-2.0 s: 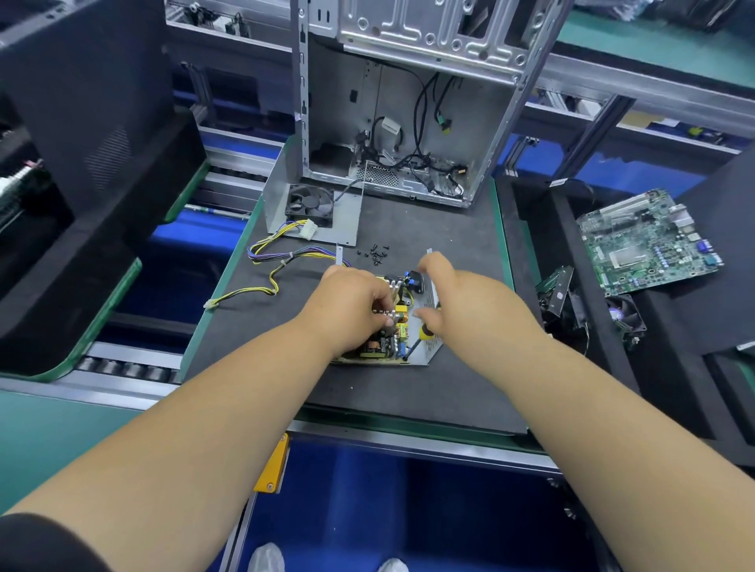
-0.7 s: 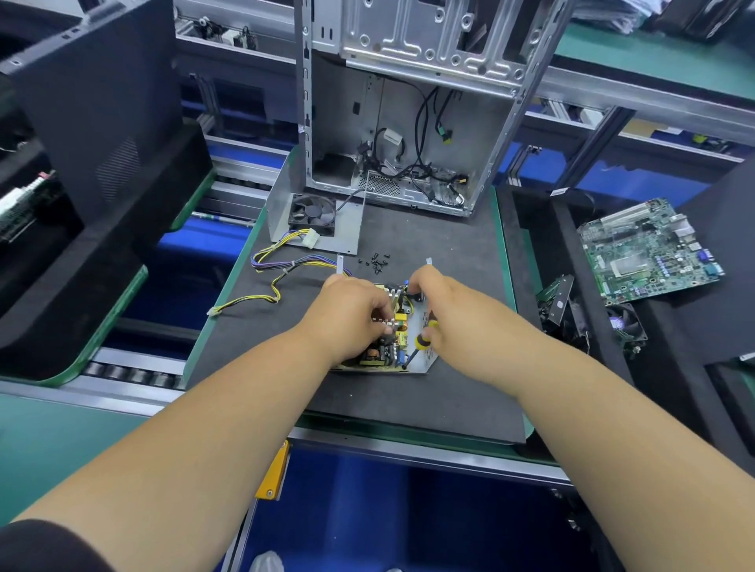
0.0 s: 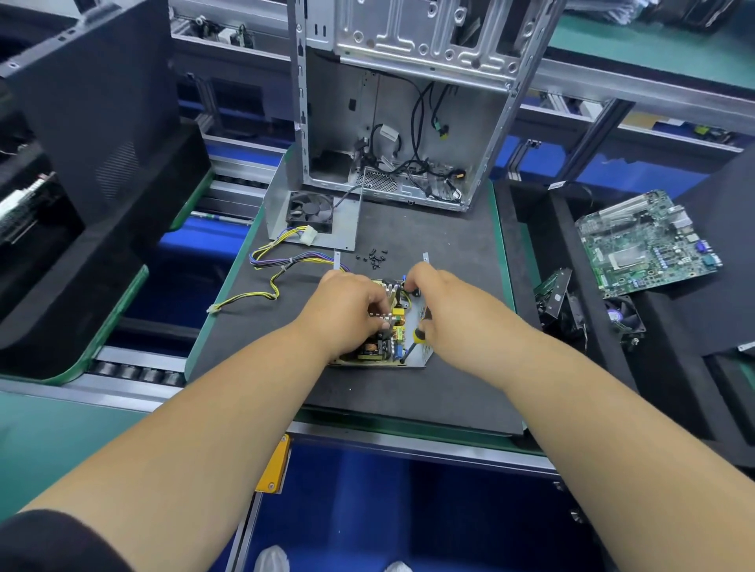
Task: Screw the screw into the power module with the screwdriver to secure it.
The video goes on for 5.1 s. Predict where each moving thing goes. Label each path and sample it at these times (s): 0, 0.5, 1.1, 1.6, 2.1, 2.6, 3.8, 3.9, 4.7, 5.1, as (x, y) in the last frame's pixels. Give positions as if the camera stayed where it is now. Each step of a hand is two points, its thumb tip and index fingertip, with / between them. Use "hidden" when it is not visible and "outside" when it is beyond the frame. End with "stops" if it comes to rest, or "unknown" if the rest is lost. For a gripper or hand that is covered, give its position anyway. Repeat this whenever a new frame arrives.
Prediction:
yellow and black screwdriver: (419, 336) (424, 332) (410, 335) (443, 250) (404, 249) (416, 240) (634, 234) (649, 238) (627, 244) (526, 231)
small black screw: hidden hidden hidden hidden hidden hidden (538, 234) (552, 237) (529, 242) (432, 222)
left hand: (392, 320)/(388, 311) (390, 321)/(386, 312) (391, 321)/(387, 311) (357, 263)/(374, 259) (315, 249)/(328, 246) (326, 251)/(338, 247) (512, 234)/(514, 230) (527, 242)/(527, 236) (511, 253)/(502, 238) (422, 234)/(424, 222)
right hand: (429, 317)/(417, 294) (437, 303)/(442, 293) (412, 317)/(417, 310) (465, 232)/(468, 236) (415, 238)/(415, 236) (427, 232)/(426, 229) (689, 226)/(678, 224) (704, 232)/(690, 231) (692, 238)/(675, 235) (590, 205)/(567, 231)

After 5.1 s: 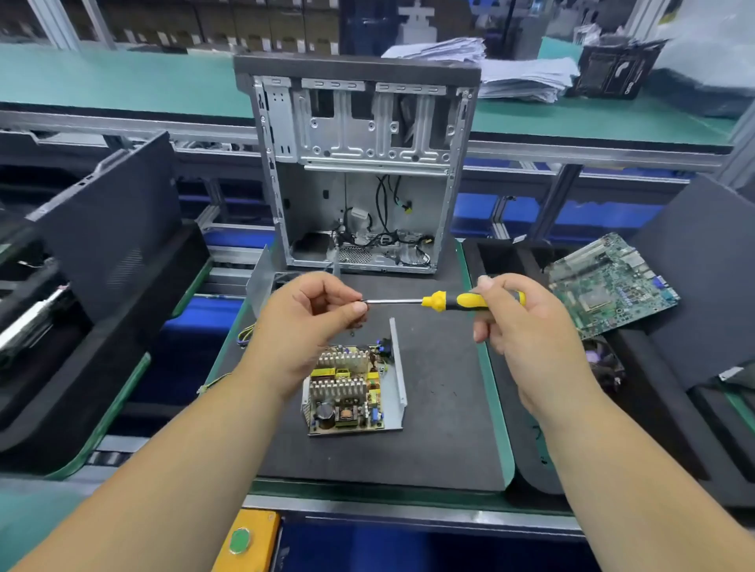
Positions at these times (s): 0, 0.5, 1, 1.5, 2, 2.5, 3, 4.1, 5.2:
yellow and black screwdriver: (439, 302) (387, 314) (323, 404) (315, 407) (311, 408) (309, 406) (310, 408) (312, 404) (302, 407)
small black screw: (362, 302) (318, 320) hidden hidden hidden hidden hidden hidden hidden
left hand: (362, 311)/(358, 302) (316, 336)/(309, 297) (316, 376)/(325, 356) (314, 375)/(323, 377) (314, 375)/(321, 378) (312, 377)/(324, 379) (310, 380)/(325, 377) (313, 378)/(323, 382) (307, 384)/(327, 373)
right hand: (482, 278)/(473, 299) (423, 303)/(421, 309) (328, 391)/(332, 385) (317, 397)/(323, 392) (307, 395)/(314, 384) (302, 379)/(308, 364) (289, 377)/(307, 361) (304, 378)/(318, 368) (290, 382)/(302, 364)

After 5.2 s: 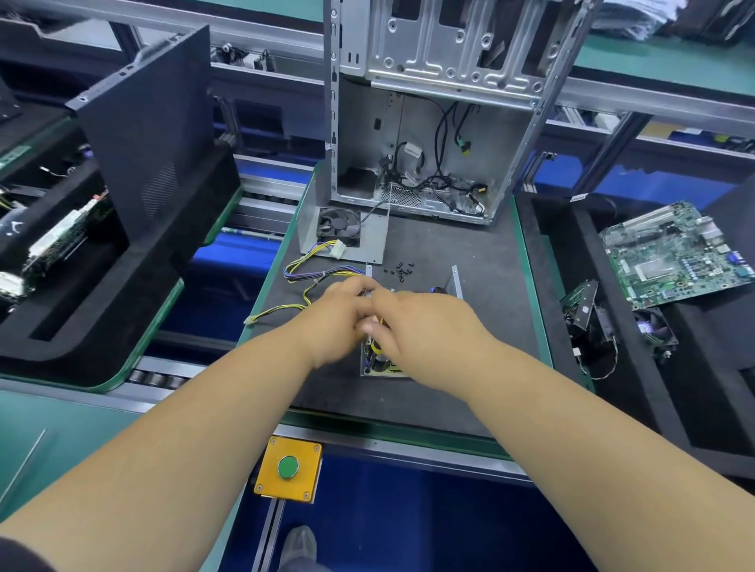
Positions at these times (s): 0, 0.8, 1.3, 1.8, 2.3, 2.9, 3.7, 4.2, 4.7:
yellow and black screwdriver: (376, 347) (374, 348) (378, 344) (380, 347) (400, 332) (491, 212) (515, 244) (453, 241) (475, 180)
open power module with wires: (403, 334) (403, 334) (403, 333) (403, 333) (406, 333) (408, 333) (308, 316) (338, 286) (408, 249)
left hand: (368, 324)/(387, 315) (368, 321)/(382, 325) (368, 320)/(383, 320) (375, 317)/(383, 320) (380, 315)/(364, 281) (390, 314)/(367, 292) (300, 246)/(327, 237) (341, 208)/(379, 205) (432, 161)/(460, 166)
right hand: (367, 319)/(375, 303) (367, 328)/(378, 303) (375, 324)/(379, 309) (371, 315)/(385, 303) (397, 303)/(440, 318) (511, 214)/(514, 209) (490, 241)/(488, 233) (391, 185)/(386, 152) (446, 198)/(462, 207)

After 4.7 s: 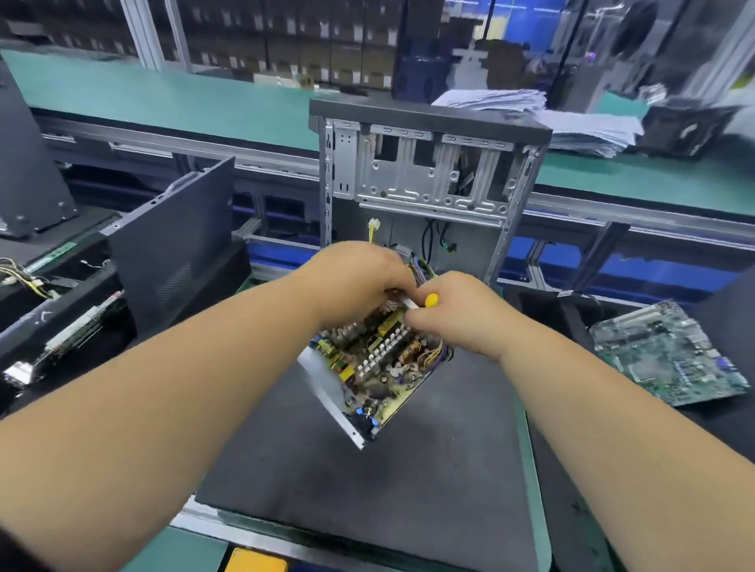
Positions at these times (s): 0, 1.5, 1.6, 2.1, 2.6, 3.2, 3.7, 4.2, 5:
yellow and black screwdriver: (432, 303) (537, 396) (540, 360) (407, 314) (378, 336) (392, 316) (408, 309) (401, 301) (421, 311)
open power module with wires: (375, 360) (455, 423) stops
small black screw: hidden hidden hidden hidden hidden (350, 332) (361, 321) (357, 315) (375, 317)
left hand: (392, 286)/(419, 290) (398, 373)/(388, 359) (383, 367)/(382, 354) (332, 335)/(341, 329) (324, 336)/(332, 332) (334, 344)/(344, 345) (358, 330)/(362, 326) (356, 321)/(358, 316) (371, 323)/(376, 316)
right hand: (406, 318)/(422, 326) (532, 400)/(537, 402) (541, 372)/(543, 374) (409, 301)/(415, 304) (384, 328)/(388, 329) (413, 299)/(411, 306) (436, 292)/(431, 297) (428, 287)/(426, 291) (452, 299)/(447, 302)

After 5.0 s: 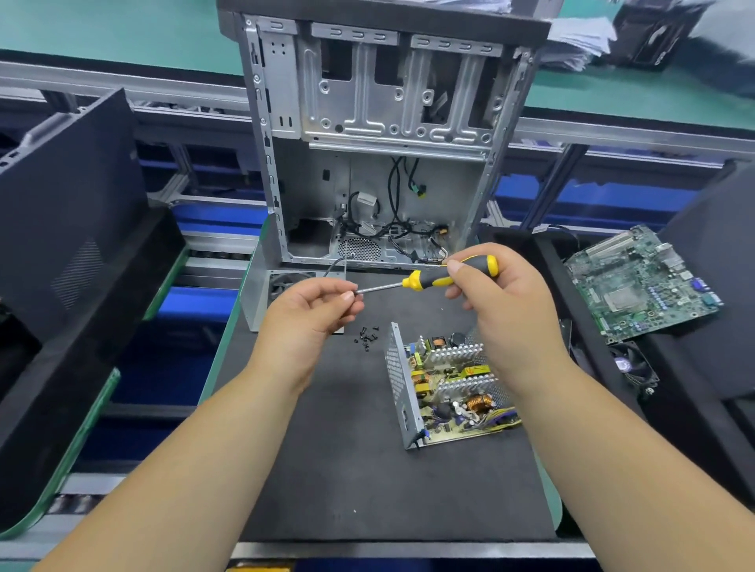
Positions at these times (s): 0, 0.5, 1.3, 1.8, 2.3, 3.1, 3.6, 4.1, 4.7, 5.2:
yellow and black screwdriver: (416, 281) (590, 330) (592, 360) (535, 397) (476, 425) (466, 426) (453, 424) (454, 421) (457, 424) (461, 421)
small black screw: (355, 292) (504, 339) (513, 360) (470, 421) (444, 450) (440, 453) hidden hidden hidden hidden
left hand: (349, 298)/(354, 289) (485, 340)/(508, 332) (504, 366)/(529, 353) (439, 364)/(451, 356) (459, 389)/(463, 372) (453, 387)/(459, 374) (427, 382)/(438, 389) (430, 382)/(440, 390) (431, 375)/(453, 387) (431, 377)/(450, 384)
right hand: (454, 261)/(448, 265) (635, 311)/(643, 323) (636, 344)/(643, 360) (569, 376)/(570, 384) (478, 409)/(492, 411) (466, 414)/(477, 409) (457, 407)/(453, 389) (443, 395)/(454, 380) (460, 403)/(464, 378) (454, 384)/(467, 365)

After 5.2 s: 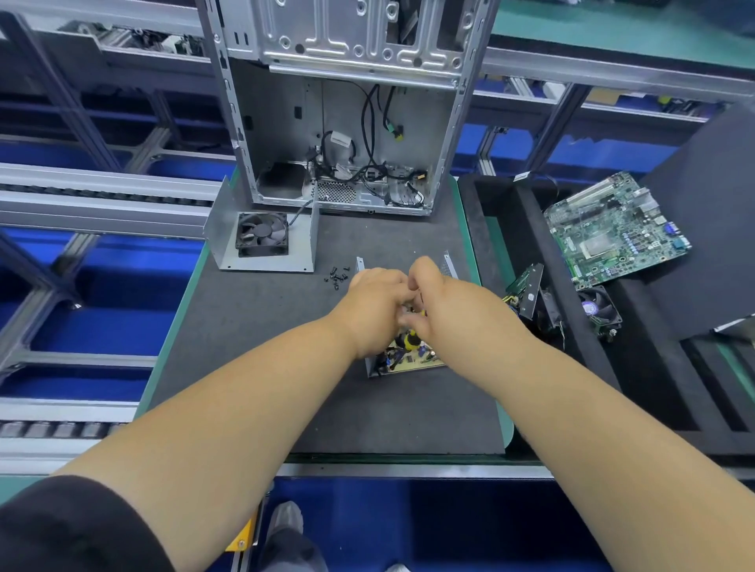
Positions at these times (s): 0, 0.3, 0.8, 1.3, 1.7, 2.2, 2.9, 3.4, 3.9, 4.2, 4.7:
yellow and black screwdriver: (412, 341) (413, 341) (417, 343) (406, 348) (413, 343) (410, 341) (415, 333) (341, 227) (335, 254) (336, 253) (369, 224)
left hand: (392, 307)/(410, 314) (393, 306)/(413, 315) (396, 306)/(418, 310) (396, 307)/(416, 310) (399, 308)/(416, 312) (391, 314)/(403, 321) (396, 287)/(410, 279) (257, 258)/(270, 244) (246, 267)/(259, 255) (255, 272)/(268, 259) (302, 243)/(320, 240)
right hand: (407, 307)/(421, 288) (418, 323)/(415, 295) (414, 303)/(434, 296) (413, 315)/(425, 303) (414, 319)/(422, 305) (421, 331)/(413, 320) (417, 305)/(429, 303) (355, 216)/(360, 218) (342, 241)/(348, 240) (345, 241)/(349, 241) (406, 205)/(397, 209)

